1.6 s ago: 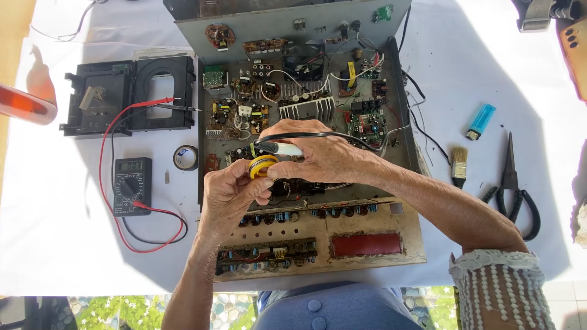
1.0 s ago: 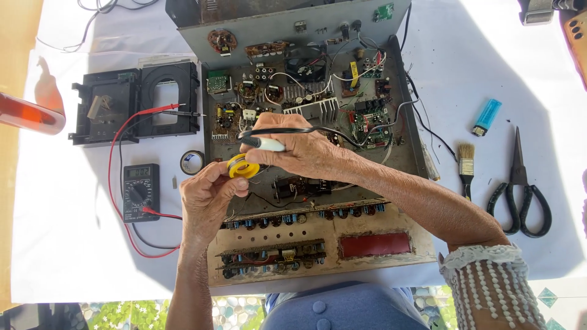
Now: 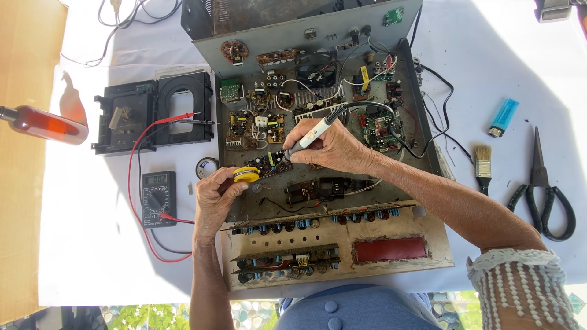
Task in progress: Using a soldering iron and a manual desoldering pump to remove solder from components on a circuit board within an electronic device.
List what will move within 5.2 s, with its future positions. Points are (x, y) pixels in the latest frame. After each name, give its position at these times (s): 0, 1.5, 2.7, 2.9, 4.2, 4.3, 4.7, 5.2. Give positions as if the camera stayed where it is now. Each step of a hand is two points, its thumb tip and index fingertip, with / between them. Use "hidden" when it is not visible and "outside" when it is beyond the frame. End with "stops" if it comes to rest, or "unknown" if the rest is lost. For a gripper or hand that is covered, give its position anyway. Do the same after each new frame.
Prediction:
white and gray soldering iron: (310, 137) (299, 146) (292, 134) (282, 134) (262, 131) stops
right hand: (289, 157)/(286, 146) (274, 163)/(278, 149) (272, 151)/(269, 139) (265, 153)/(263, 143) (251, 151)/(250, 145) stops

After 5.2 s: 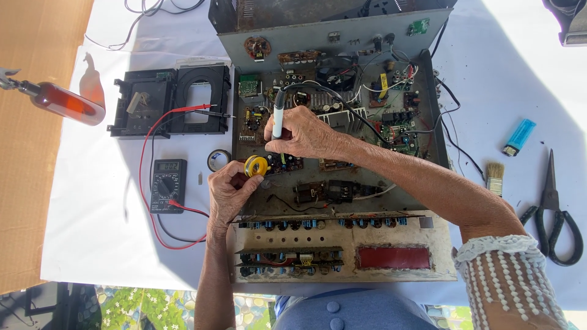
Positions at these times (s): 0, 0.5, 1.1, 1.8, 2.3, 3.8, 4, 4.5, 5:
white and gray soldering iron: (277, 125) (278, 121) (279, 118) (281, 115) (284, 113) stops
right hand: (264, 148)/(267, 138) (264, 142)/(265, 134) (267, 140)/(267, 133) (267, 139)/(269, 131) (269, 137)/(271, 130) (269, 136)/(275, 126) (268, 134)/(280, 128) (271, 137)/(275, 128) (267, 137)/(281, 129)

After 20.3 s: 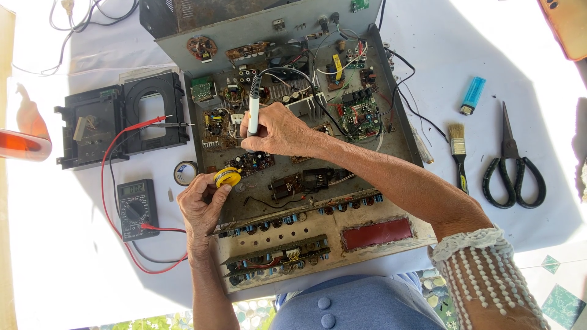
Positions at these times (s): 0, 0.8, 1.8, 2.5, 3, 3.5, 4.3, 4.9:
white and gray soldering iron: (253, 117) (257, 115) (257, 115) (273, 133) (298, 156) (305, 158) stops
yellow solder wire spool: (227, 178) (224, 175) (223, 175) (222, 174) (221, 174) (223, 174) (221, 167) (219, 161)
left hand: (231, 182)/(222, 181) (225, 181)/(218, 176) (224, 181)/(217, 174) (224, 180)/(217, 174) (223, 180)/(217, 173) (224, 179)/(218, 175) (222, 175)/(217, 171) (221, 167)/(215, 163)
right hand: (243, 142)/(243, 136) (247, 140)/(247, 137) (247, 140)/(246, 137) (258, 155)/(256, 148) (272, 172)/(273, 162) (284, 173)/(278, 162) stops

